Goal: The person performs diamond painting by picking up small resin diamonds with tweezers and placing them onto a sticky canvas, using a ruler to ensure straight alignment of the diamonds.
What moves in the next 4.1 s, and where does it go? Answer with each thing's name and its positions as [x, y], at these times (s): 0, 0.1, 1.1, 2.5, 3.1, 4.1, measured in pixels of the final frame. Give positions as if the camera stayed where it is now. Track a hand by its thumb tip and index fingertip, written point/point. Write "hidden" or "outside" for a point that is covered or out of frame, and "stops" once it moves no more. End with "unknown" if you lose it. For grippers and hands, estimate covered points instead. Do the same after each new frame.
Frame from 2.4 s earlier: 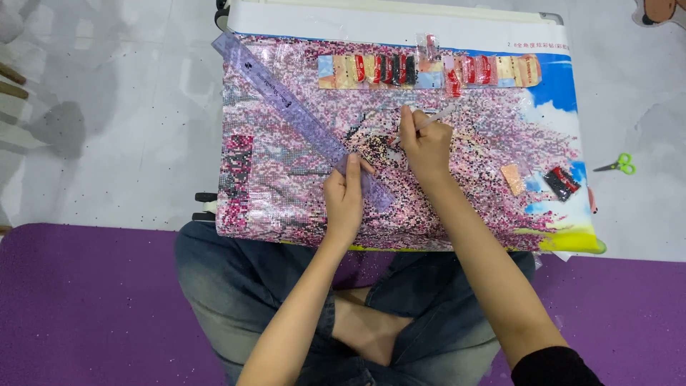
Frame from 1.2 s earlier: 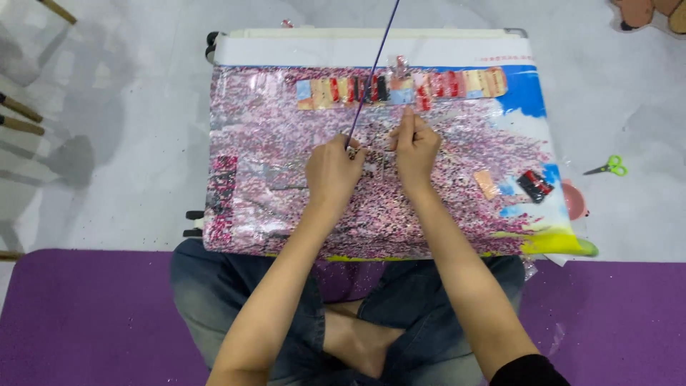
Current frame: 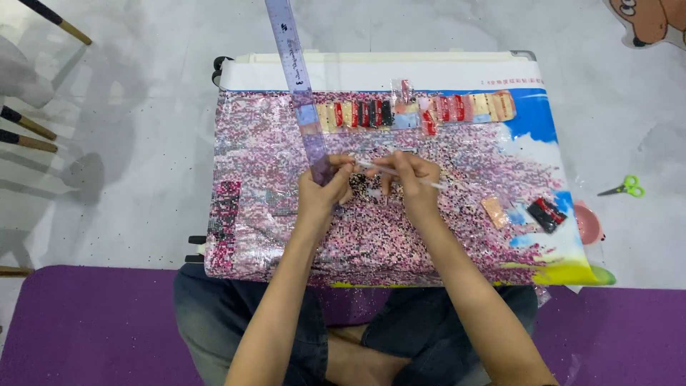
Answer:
translucent purple ruler: [299, 86] [297, 83] [297, 98] [301, 99] [300, 102] [308, 102]
thin translucent diamond picker pen: [399, 174] [398, 172] [399, 175] [402, 173] [396, 204] [406, 176]
right hand: [399, 151]/[377, 160] [399, 150]/[376, 160] [400, 149]/[374, 164] [404, 148]/[377, 163] [378, 166]/[367, 181] [406, 148]/[379, 167]

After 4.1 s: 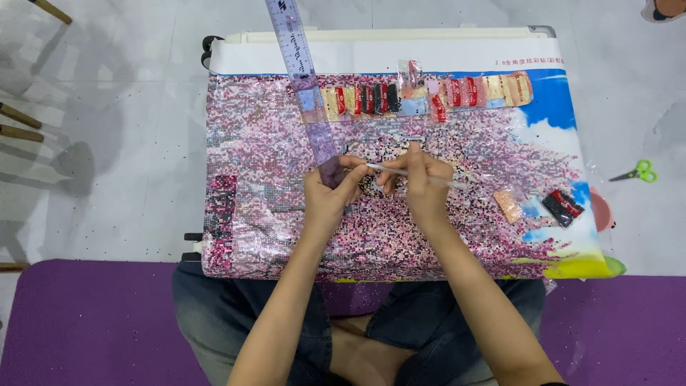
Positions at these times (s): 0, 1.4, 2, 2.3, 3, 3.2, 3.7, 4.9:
translucent purple ruler: [307, 94] [389, 81] [252, 136] [242, 145] [247, 147] [249, 155] [292, 128] [291, 131]
thin translucent diamond picker pen: [415, 175] [442, 142] [409, 162] [409, 158] [428, 153] [442, 151] [451, 172] [431, 197]
left hand: [362, 168]/[361, 164] [372, 173]/[371, 165] [313, 179]/[331, 192] [313, 178]/[330, 187] [316, 177]/[332, 185] [325, 176]/[337, 181] [365, 186]/[367, 188] [377, 194]/[371, 189]
right hand: [415, 145]/[385, 165] [453, 120]/[438, 136] [386, 147]/[386, 171] [386, 143]/[386, 171] [417, 131]/[399, 161] [440, 125]/[417, 150] [428, 157]/[414, 187] [419, 174]/[403, 183]

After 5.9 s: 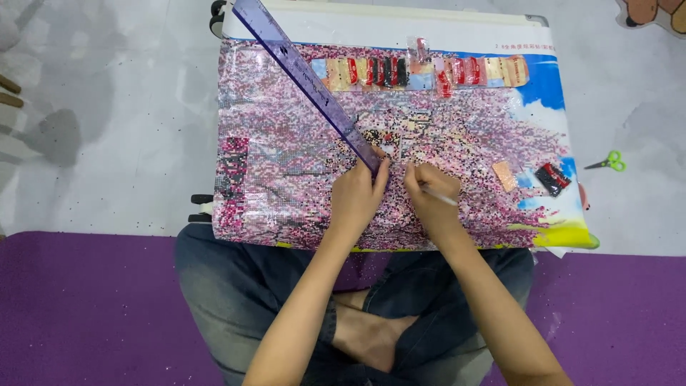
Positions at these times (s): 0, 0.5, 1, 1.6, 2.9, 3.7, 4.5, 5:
translucent purple ruler: [314, 90] [290, 104] [282, 111] [282, 107] [271, 111] [271, 109] [269, 106] [304, 98]
thin translucent diamond picker pen: [431, 191] [458, 159] [424, 120] [421, 119] [426, 115] [419, 119] [428, 117] [444, 145]
left hand: [385, 162]/[380, 159] [378, 157]/[378, 159] [368, 151]/[373, 154] [371, 151]/[375, 151] [364, 154]/[369, 154] [365, 152]/[371, 153] [365, 151]/[369, 150] [392, 156]/[384, 172]
right hand: [410, 164]/[414, 191] [437, 135]/[432, 154] [413, 98]/[403, 130] [412, 96]/[403, 130] [424, 101]/[403, 128] [407, 97]/[404, 133] [412, 99]/[407, 134] [423, 132]/[415, 167]

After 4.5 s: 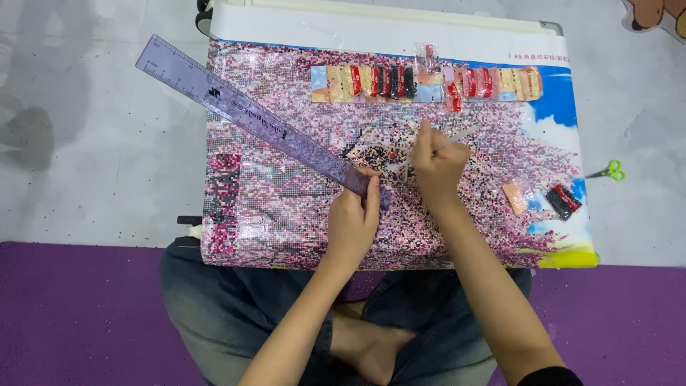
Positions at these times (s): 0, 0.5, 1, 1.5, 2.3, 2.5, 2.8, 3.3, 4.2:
translucent purple ruler: [268, 129] [308, 121] [311, 116] [314, 115] [301, 121] [266, 133] [267, 81] [309, 73] [224, 140]
thin translucent diamond picker pen: [439, 144] [456, 176] [447, 180] [443, 175] [445, 177] [458, 159] [427, 132] [430, 137] [406, 140]
left hand: [372, 181]/[376, 179] [402, 188]/[391, 203] [399, 190]/[393, 192] [399, 189]/[391, 189] [389, 185]/[390, 187] [352, 163]/[367, 164] [344, 140]/[352, 142] [378, 144]/[376, 142] [330, 159]/[339, 158]
right hand: [423, 123]/[415, 159] [434, 161]/[424, 196] [428, 162]/[421, 198] [427, 161]/[420, 193] [425, 163]/[421, 194] [447, 139]/[427, 168] [421, 115]/[403, 147] [421, 120]/[402, 154] [393, 119]/[385, 149]

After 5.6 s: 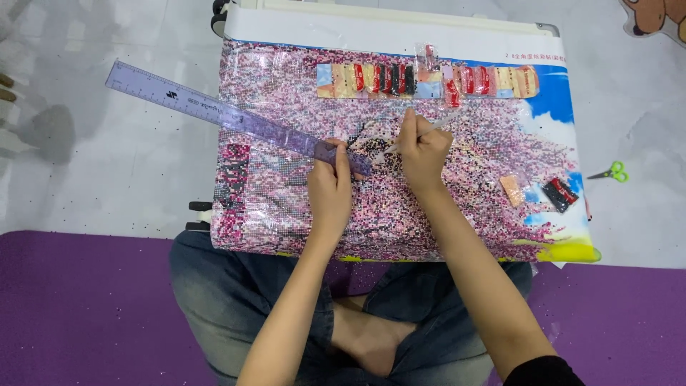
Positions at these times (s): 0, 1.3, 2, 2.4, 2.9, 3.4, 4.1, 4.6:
translucent purple ruler: [242, 121] [309, 107] [311, 106] [313, 103] [279, 125] [265, 141] [261, 136] [298, 121]
thin translucent diamond picker pen: [422, 133] [436, 162] [414, 178] [432, 180] [464, 156] [412, 134] [451, 147] [445, 161]
left hand: [341, 149]/[349, 150] [379, 175]/[381, 174] [380, 174]/[381, 174] [382, 174]/[382, 176] [371, 170]/[378, 172] [345, 158]/[357, 159] [361, 166]/[370, 167] [382, 175]/[388, 175]
right hand: [409, 110]/[398, 143] [411, 153]/[409, 184] [393, 166]/[400, 190] [402, 174]/[405, 185] [433, 140]/[428, 153] [399, 112]/[401, 146] [458, 120]/[435, 150] [422, 150]/[414, 184]

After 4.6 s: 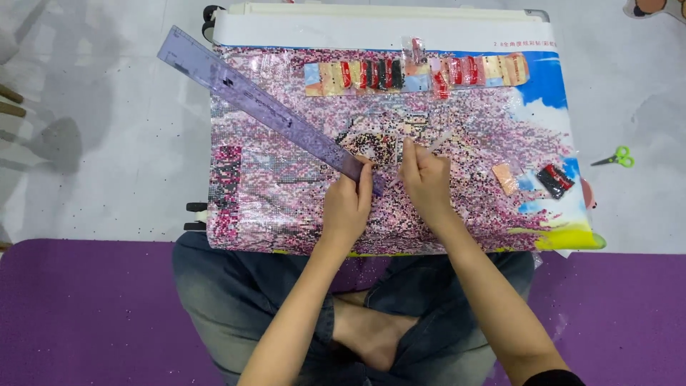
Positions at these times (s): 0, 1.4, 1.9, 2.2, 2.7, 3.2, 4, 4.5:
translucent purple ruler: [279, 119] [293, 105] [292, 105] [291, 104] [291, 105] [290, 104] [292, 107] [361, 91]
thin translucent diamond picker pen: [429, 151] [425, 159] [421, 159] [422, 157] [423, 158] [423, 158] [429, 160] [434, 167]
left hand: [365, 168]/[373, 168] [366, 168]/[370, 169] [367, 168]/[370, 168] [366, 168]/[370, 167] [367, 169]/[370, 167] [367, 168]/[369, 167] [365, 169]/[371, 175] [383, 186]/[385, 193]
right hand: [405, 142]/[399, 176] [414, 142]/[402, 175] [408, 142]/[399, 178] [403, 144]/[397, 178] [407, 145]/[403, 182] [405, 145]/[400, 177] [418, 144]/[405, 174] [455, 143]/[417, 170]

